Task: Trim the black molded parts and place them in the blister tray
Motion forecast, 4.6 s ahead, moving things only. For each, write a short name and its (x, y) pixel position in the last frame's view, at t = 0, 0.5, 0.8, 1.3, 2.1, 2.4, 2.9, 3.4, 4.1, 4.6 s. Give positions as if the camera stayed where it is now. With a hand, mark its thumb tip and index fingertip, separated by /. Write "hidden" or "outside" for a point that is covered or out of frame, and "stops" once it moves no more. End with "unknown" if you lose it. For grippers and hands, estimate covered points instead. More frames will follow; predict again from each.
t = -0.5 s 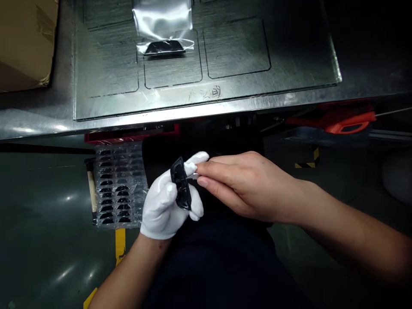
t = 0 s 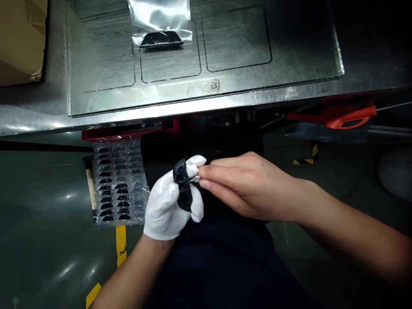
black trapezoid molded part: (183, 185) (185, 187) (186, 183) (178, 182) (192, 187) (192, 186) (187, 187) (173, 179) (168, 173) (168, 173)
slim cream utility knife: (202, 179) (202, 185) (202, 195) (224, 157) (205, 165) (205, 162) (197, 165) (198, 171) (201, 174) (201, 178)
left hand: (178, 181)/(197, 168) (181, 184)/(201, 169) (184, 182)/(199, 167) (170, 180)/(193, 163) (191, 185)/(203, 168) (192, 182)/(207, 171) (183, 181)/(196, 172) (166, 178)/(178, 161) (161, 172)/(168, 160) (165, 172)/(169, 159)
right hand: (205, 186)/(194, 183) (206, 191)/(194, 187) (208, 198)/(194, 191) (229, 165)/(205, 148) (215, 164)/(207, 162) (220, 160)/(213, 162) (208, 165)/(212, 165) (205, 177)/(196, 169) (208, 178)/(212, 177) (211, 178)/(220, 181)

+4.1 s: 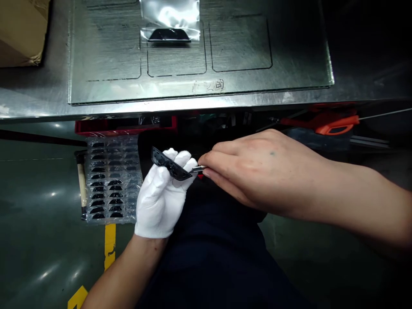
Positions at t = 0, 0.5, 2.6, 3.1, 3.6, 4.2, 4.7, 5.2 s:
black trapezoid molded part: (171, 165) (171, 166) (205, 157) (199, 155) (193, 153) (176, 151) (179, 68) (177, 60)
slim cream utility knife: (202, 169) (202, 173) (316, 30) stops
orange air blow gun: (335, 124) (335, 124) hidden hidden (329, 160) (357, 119) stops
left hand: (165, 164)/(172, 153) (169, 164)/(172, 152) (199, 146)/(202, 147) unknown
right hand: (211, 172)/(213, 172) (213, 172)/(220, 176) unknown

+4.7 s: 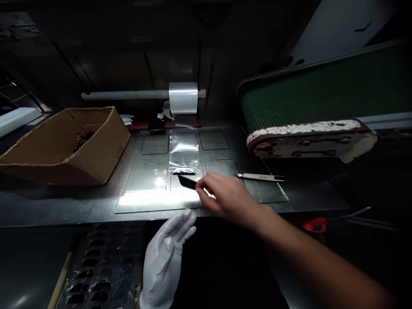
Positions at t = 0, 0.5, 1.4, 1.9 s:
black trapezoid molded part: (187, 182) (185, 169) (185, 169) (177, 178)
black trapezoid molded part: (184, 171) (184, 171) (191, 188) (184, 188)
slim cream utility knife: (261, 177) (261, 177) (239, 186) (187, 174)
left hand: (168, 236)/(178, 216) (172, 200)/(177, 190) (187, 193)/(194, 190) (169, 177)/(172, 170)
right hand: (198, 191)/(198, 193) (204, 163)/(204, 165) (244, 187)/(234, 181) (189, 177)/(183, 176)

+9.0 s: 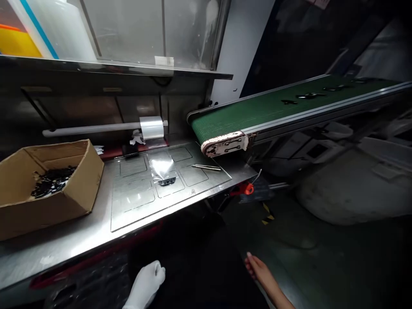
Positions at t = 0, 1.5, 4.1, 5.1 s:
left hand: (160, 266)/(156, 275) (186, 264)/(183, 271) unknown
right hand: (238, 251)/(240, 259) (185, 267)/(182, 271) unknown

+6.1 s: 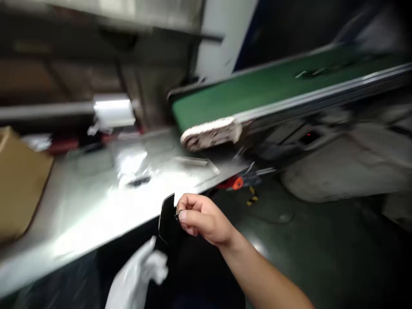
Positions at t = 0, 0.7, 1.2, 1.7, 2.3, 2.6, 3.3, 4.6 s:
black trapezoid molded part: (167, 219) (143, 282) (156, 279) (161, 275) (154, 276) (158, 267) (165, 267) hidden
small curved black sprue: (178, 215) (159, 279) (171, 277) (174, 275) (169, 275) (167, 266) hidden hidden
left hand: (153, 231)/(163, 224) (141, 279)/(161, 255) (151, 280)/(170, 253) (154, 277)/(172, 251) (147, 276)/(168, 253) (143, 263)/(167, 252) (171, 285)/(166, 262) unknown
right hand: (184, 204)/(188, 206) (157, 273)/(165, 281) (173, 272)/(176, 281) (176, 268)/(179, 279) (170, 268)/(170, 279) (174, 274)/(166, 269) (170, 275)/(171, 274) (175, 167)/(171, 162)

